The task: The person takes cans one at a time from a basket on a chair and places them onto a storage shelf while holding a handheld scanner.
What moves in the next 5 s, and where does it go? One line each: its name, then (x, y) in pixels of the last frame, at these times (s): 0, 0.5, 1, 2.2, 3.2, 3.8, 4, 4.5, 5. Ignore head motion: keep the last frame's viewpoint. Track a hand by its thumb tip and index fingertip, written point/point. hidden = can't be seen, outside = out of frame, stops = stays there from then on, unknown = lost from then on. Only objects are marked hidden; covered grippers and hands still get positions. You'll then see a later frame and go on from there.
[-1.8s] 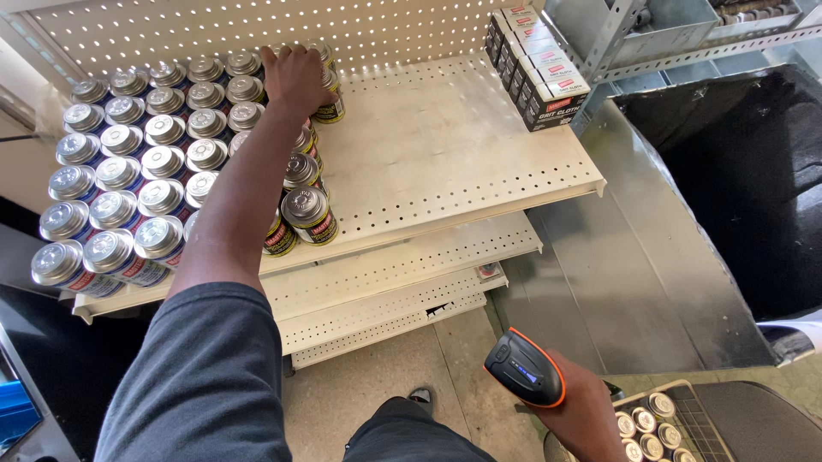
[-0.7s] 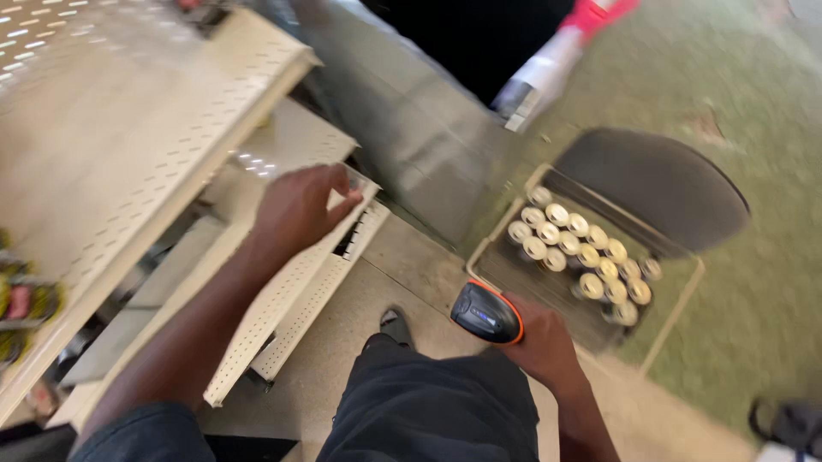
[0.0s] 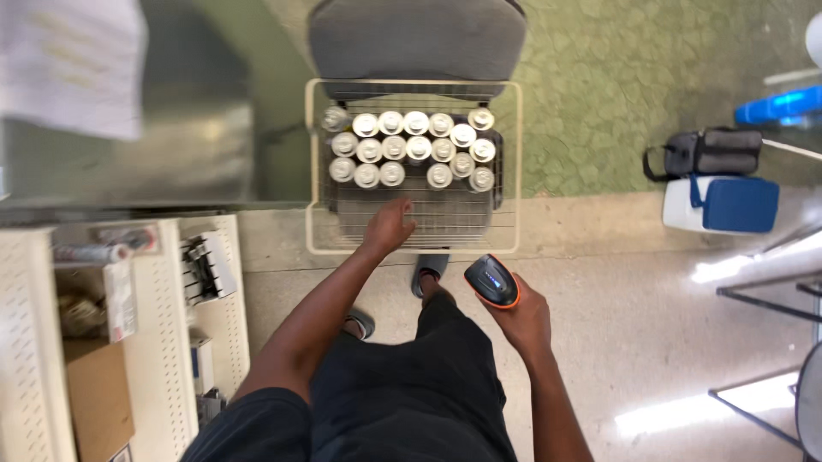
black and orange handheld scanner: (492, 281) (513, 281) (512, 281) (484, 265) (243, 352) (164, 390) (154, 401) (147, 409) (190, 395)
yellow-label can: (439, 176) (433, 174) (434, 173) (395, 205) outside outside outside outside hidden
left hand: (415, 223)/(410, 207) (446, 192)/(419, 171) (429, 176)/(418, 166) (380, 191)/(391, 191) outside outside outside outside outside
right hand: (477, 296)/(497, 288) (496, 290)/(513, 286) (502, 290)/(511, 281) (494, 281)/(505, 271) (257, 374)/(241, 346) (186, 405)/(159, 382) (174, 416)/(149, 395) (167, 426)/(139, 401) (208, 414)/(188, 384)

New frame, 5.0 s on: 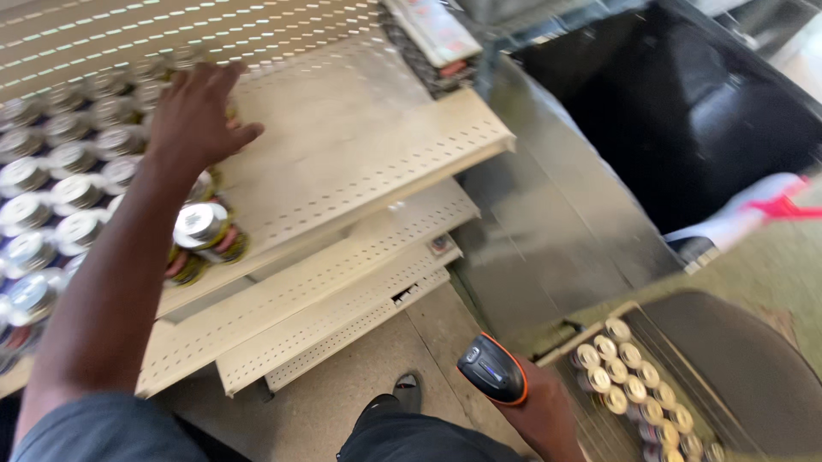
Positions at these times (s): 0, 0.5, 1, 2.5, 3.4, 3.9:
black and orange handheld scanner: (492, 370) (579, 451) outside outside outside (572, 427)
yellow-label can: (614, 400) (614, 400) (614, 400) (649, 436) (647, 380) (489, 301)
left hand: (259, 129)/(239, 64) (525, 288)/(530, 268) (618, 425)/(624, 412) (632, 439)/(648, 423) (623, 382)/(642, 372) (473, 313)/(480, 268)
right hand: (488, 391)/(496, 364) outside/(584, 446) outside outside outside (579, 449)/(578, 431)

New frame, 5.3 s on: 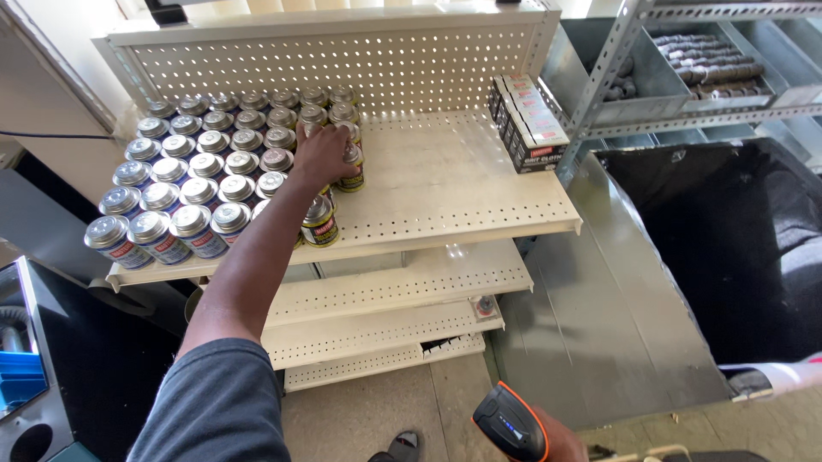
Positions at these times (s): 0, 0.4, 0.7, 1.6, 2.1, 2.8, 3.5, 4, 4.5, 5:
black and orange handheld scanner: (510, 422) outside outside outside outside outside outside outside outside outside
yellow-label can: outside outside outside outside outside outside outside outside (534, 402) (447, 287)
left hand: (358, 172)/(343, 144) (451, 207)/(452, 197) (571, 363)/(577, 357) outside outside outside outside (598, 458)/outside (533, 397)/(546, 394) (452, 314)/(447, 262)
right hand: (508, 440)/(505, 405) outside outside outside outside outside outside outside outside outside

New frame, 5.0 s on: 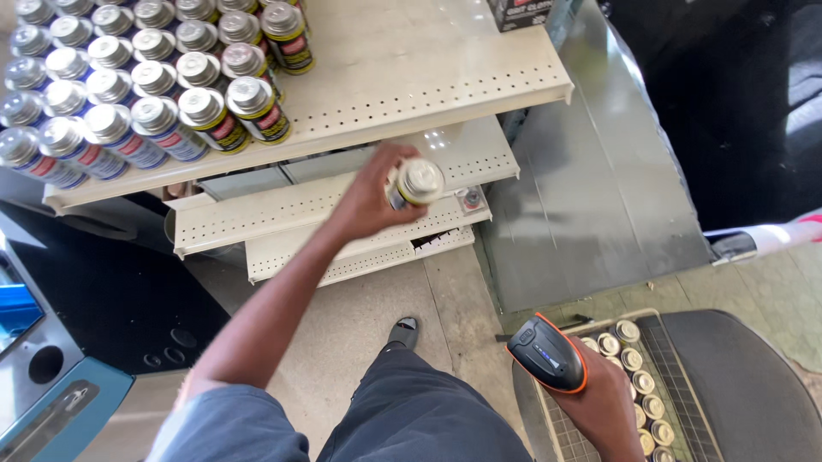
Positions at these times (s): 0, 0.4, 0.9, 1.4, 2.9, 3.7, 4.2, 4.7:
black and orange handheld scanner: (547, 353) (525, 331) (516, 333) (526, 348) outside outside outside outside
yellow-label can: (415, 184) (330, 86) (303, 74) (308, 74) hidden hidden hidden hidden
blue-label can: (589, 369) (589, 369) (589, 369) (589, 369) (589, 369) (583, 360) (589, 371) (624, 392)
left hand: (424, 212)/(415, 156) (347, 109)/(317, 64) (320, 83)/(274, 39) (315, 81)/(280, 28) (573, 419)/(581, 410) (576, 371)/(571, 344) (577, 385)/(589, 362) (616, 394)/(618, 386)
right hand: (539, 376)/(547, 348) (521, 353)/(524, 327) (520, 354)/(519, 332) (529, 370)/(528, 339) outside outside outside outside

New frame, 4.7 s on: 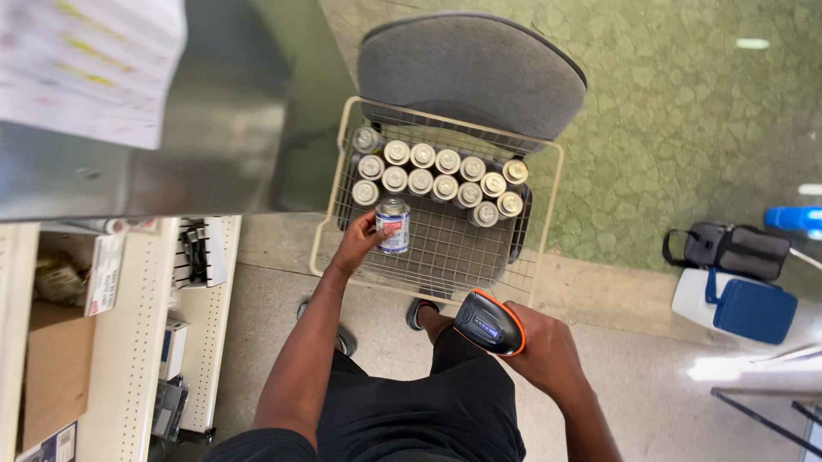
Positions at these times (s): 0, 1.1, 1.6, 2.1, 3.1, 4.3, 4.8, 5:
black and orange handheld scanner: (489, 323) (313, 381) (198, 408) (141, 421) (225, 419) (486, 357) (489, 342) (490, 338)
blue-label can: (392, 225) (195, 357) outside outside outside stops
left hand: (394, 230)/(396, 212) (177, 376)/(193, 335) outside outside outside (363, 226)/(351, 196) (377, 195)/(352, 184) (382, 198)/(357, 182)
right hand: (495, 340)/(511, 339) (343, 383)/(340, 380) (224, 418)/(193, 398) (167, 430)/(132, 411) (243, 448)/(236, 408) (475, 381)/(496, 364) (492, 357)/(495, 347) (494, 355)/(499, 347)

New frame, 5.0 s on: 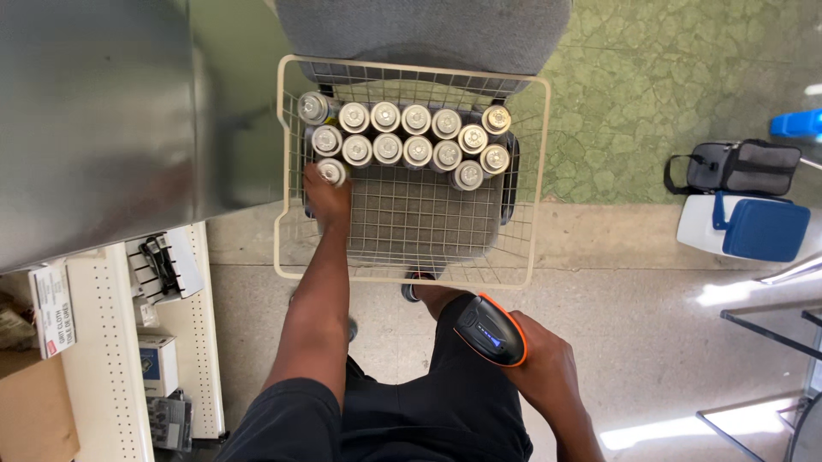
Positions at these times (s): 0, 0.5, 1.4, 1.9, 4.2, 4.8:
black and orange handheld scanner: (489, 330) (468, 327) (376, 416) (291, 458) (166, 422) (234, 443)
blue-label can: (330, 173) (347, 228) (278, 352) (163, 419) outside hidden
left hand: (348, 179)/(316, 166) (333, 243)/(322, 208) (273, 342)/(286, 305) (174, 395)/(185, 352) outside unknown
right hand: (497, 348)/(501, 338) (468, 346)/(480, 329) (389, 446)/(395, 409) outside/(322, 459) outside/(161, 399) outside/(259, 433)

